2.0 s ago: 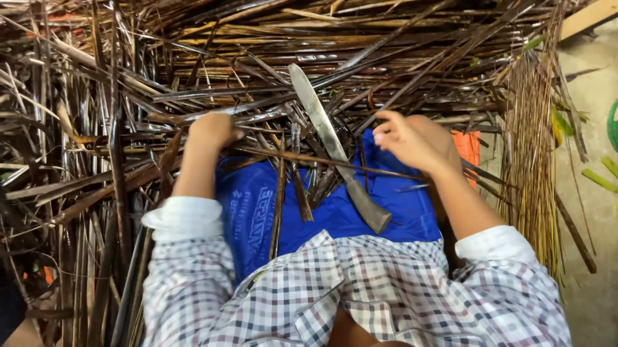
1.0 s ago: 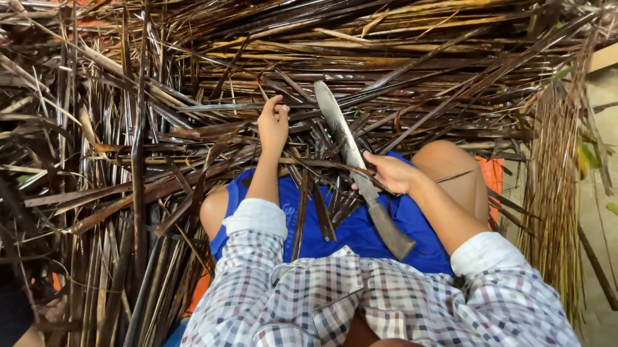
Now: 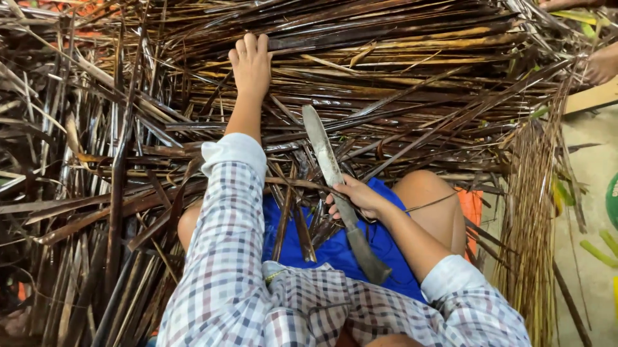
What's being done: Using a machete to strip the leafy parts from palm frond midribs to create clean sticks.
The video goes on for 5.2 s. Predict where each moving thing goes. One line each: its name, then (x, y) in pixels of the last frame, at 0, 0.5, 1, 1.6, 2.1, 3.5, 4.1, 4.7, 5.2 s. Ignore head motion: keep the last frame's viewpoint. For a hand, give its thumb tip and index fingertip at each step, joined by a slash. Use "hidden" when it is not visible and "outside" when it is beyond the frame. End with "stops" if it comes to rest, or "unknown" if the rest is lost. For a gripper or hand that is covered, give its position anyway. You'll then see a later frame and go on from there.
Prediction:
machete with dark blade: (337, 188) (366, 177) (528, 151) (458, 186) (293, 201) (305, 209) (296, 213) stops
long brown palm leaflet with midrib: hidden hidden (307, 103) (349, 90) (366, 123) (390, 149) (383, 154) (355, 139) (370, 154)
left hand: (268, 54)/(262, 42) (270, 70)/(270, 69) (199, 187)/(205, 177) (307, 141)/(307, 135) (292, 194)/(301, 184) (310, 218)/(311, 212) (301, 204)/(307, 207) (311, 206)/(310, 205) (309, 208)/(310, 211)
right hand: (334, 185)/(328, 180) (362, 186)/(361, 178) (501, 176)/(504, 161) (436, 232)/(436, 215) (322, 227)/(318, 173) (329, 234)/(322, 187) (323, 244)/(320, 188) (324, 239)/(324, 188) (324, 238)/(323, 188)

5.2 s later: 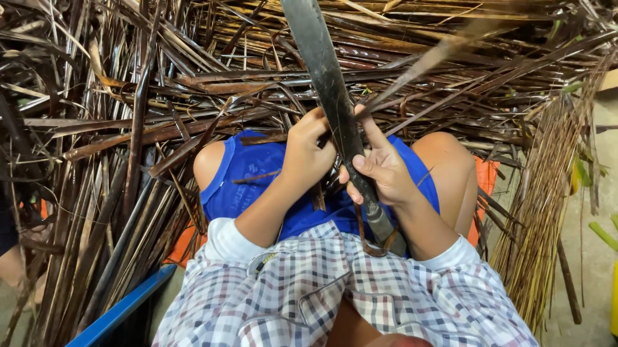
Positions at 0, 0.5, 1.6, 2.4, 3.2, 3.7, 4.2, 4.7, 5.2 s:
machete with dark blade: (338, 114) (334, 107) (405, 93) (490, 74) (301, 115) (307, 109) (300, 103) (361, 90) (319, 108)
long brown palm leaflet with midrib: (417, 69) (407, 45) (433, 69) (376, 111) (377, 48) (427, 101) (427, 96) (412, 79) (410, 95)
left hand: (344, 125)/(345, 127) (348, 129)/(346, 131) (302, 158)/(314, 153) (173, 150)/(181, 142) (305, 125)/(308, 118) (307, 129)/(315, 146) (309, 127)/(315, 147) (319, 140)/(321, 143) (316, 137)/(316, 146)
right hand: (354, 160)/(358, 110) (350, 160)/(361, 109) (401, 120)/(424, 82) (476, 92)/(517, 67) (344, 184)/(341, 117) (345, 174)/(330, 123) (345, 170)/(336, 116) (372, 148)/(376, 91) (348, 171)/(342, 111)

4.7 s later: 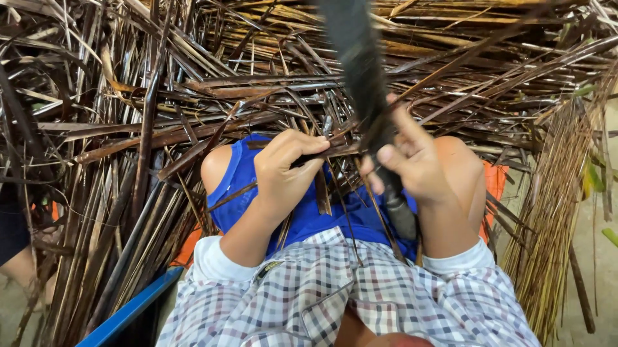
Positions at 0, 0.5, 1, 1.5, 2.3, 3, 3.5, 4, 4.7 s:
machete with dark blade: (369, 96) (326, 114) (377, 96) (432, 91) (449, 90) (516, 90) (331, 126) (335, 130) (339, 130)
long brown palm leaflet with midrib: (420, 85) (418, 102) (417, 96) (406, 105) (388, 99) (386, 86) (448, 78) (448, 75) (458, 80)
left hand: (326, 146)/(328, 149) (323, 143)/(324, 152) (313, 153)/(315, 157) (283, 156)/(288, 160) (210, 161)/(214, 167) (268, 130)/(271, 118) (342, 153)/(345, 152) (344, 158)/(347, 158) (347, 156)/(353, 153)
right hand: (380, 154)/(384, 97) (356, 177)/(349, 117) (385, 155)/(393, 98) (428, 128)/(447, 78) (447, 105)/(468, 68) (482, 120)/(564, 89) (355, 182)/(356, 127) (358, 177)/(361, 126) (362, 180)/(368, 124)

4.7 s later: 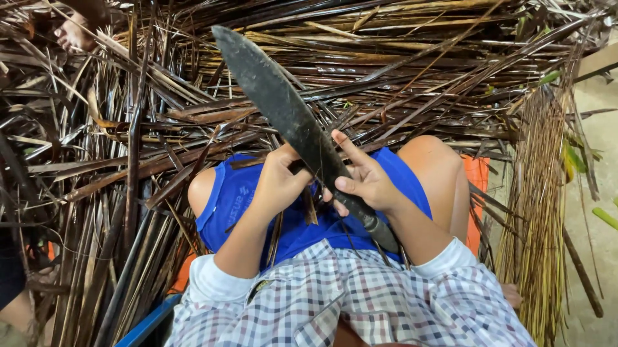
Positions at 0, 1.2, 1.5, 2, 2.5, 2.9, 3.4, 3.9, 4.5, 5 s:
machete with dark blade: (309, 140) (323, 130) (330, 126) (343, 121) (338, 122) (328, 128) (343, 123) (357, 119) (397, 113) (417, 113)
long brown palm leaflet with midrib: (410, 82) (406, 95) (405, 100) (396, 103) (396, 109) (388, 109) (382, 118) (374, 122) (346, 138) (330, 145)
left hand: (319, 164)/(324, 160) (325, 154)/(332, 153) (323, 158)/(326, 161) (316, 167)/(319, 164) (308, 165)/(309, 161) (308, 163)/(309, 160) (298, 167)/(301, 167) (279, 170)/(288, 170) (231, 178)/(243, 181) (198, 185)/(214, 190)
right hand: (336, 185)/(335, 131) (345, 178)/(343, 129) (352, 176)/(348, 126) (359, 173)/(359, 123) (355, 172)/(355, 124) (350, 180)/(351, 128) (360, 174)/(361, 123) (370, 170)/(376, 120) (396, 154)/(410, 106) (412, 150)/(431, 105)

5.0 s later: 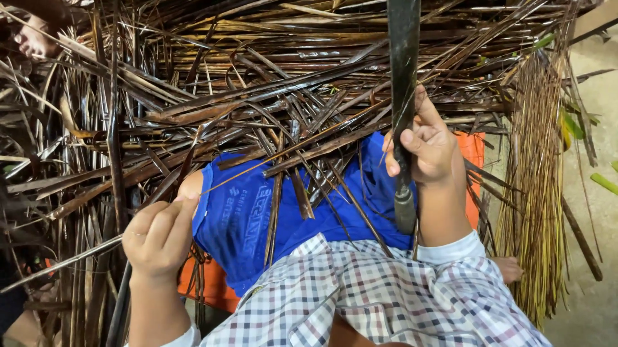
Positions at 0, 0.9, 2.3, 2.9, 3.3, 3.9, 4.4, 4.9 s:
machete with dark blade: (404, 94) (292, 130) (312, 120) (328, 110) (349, 106) (279, 146) (302, 124) (288, 141)
long brown palm leaflet with midrib: (314, 138) (373, 67) (388, 87) (375, 105) (367, 113) (364, 102) (367, 112) (367, 104)
left hand: (177, 194)/(195, 197) (294, 157)/(292, 152) (317, 141)/(321, 136) (303, 159)/(306, 159) (285, 165)/(288, 164) (296, 157)/(297, 157) (301, 160)/(305, 158) (294, 157)/(301, 155)
right hand: (402, 134)/(418, 84) (338, 187)/(337, 118) (342, 175)/(341, 117) (354, 167)/(353, 111) (363, 158)/(366, 104) (325, 190)/(314, 139) (340, 179)/(332, 128) (333, 189)/(327, 131)

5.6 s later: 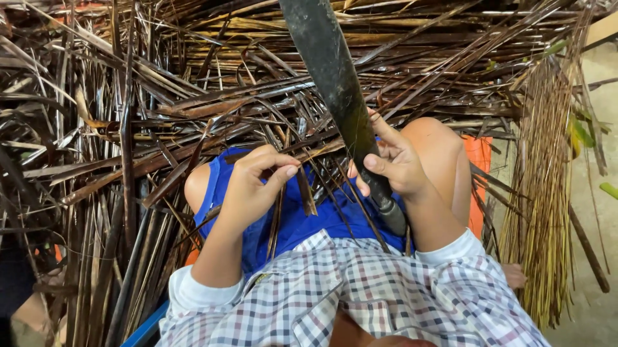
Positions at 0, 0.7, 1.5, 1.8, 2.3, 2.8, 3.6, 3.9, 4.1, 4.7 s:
machete with dark blade: (348, 106) (383, 96) (369, 124) (360, 138) (355, 132) (331, 112) (289, 127) (292, 126) (308, 120) (294, 138)
long brown palm leaflet with midrib: (372, 116) (345, 132) hidden hidden hidden hidden hidden hidden hidden hidden
dark glossy palm leaflet: hidden hidden hidden (184, 32) (172, 32) (272, 54) (389, 70) (388, 67) (397, 83) (408, 96)
left hand: (297, 165)/(299, 164) (255, 188)/(260, 188) (211, 139)/(218, 133) (242, 123)/(233, 108) (180, 103)/(194, 109) (257, 149)/(266, 141) (280, 144)/(292, 138) (287, 150)/(295, 155) (282, 153)/(288, 153) (302, 154)/(308, 154)
right hand: (365, 162)/(367, 107) (383, 137)/(397, 84) (363, 113)/(369, 95) (353, 121)/(357, 107) (348, 119)/(348, 109) (337, 140)/(332, 118) (320, 165)/(318, 112) (325, 167)/(321, 115) (335, 165)/(329, 115) (332, 185)/(326, 136)

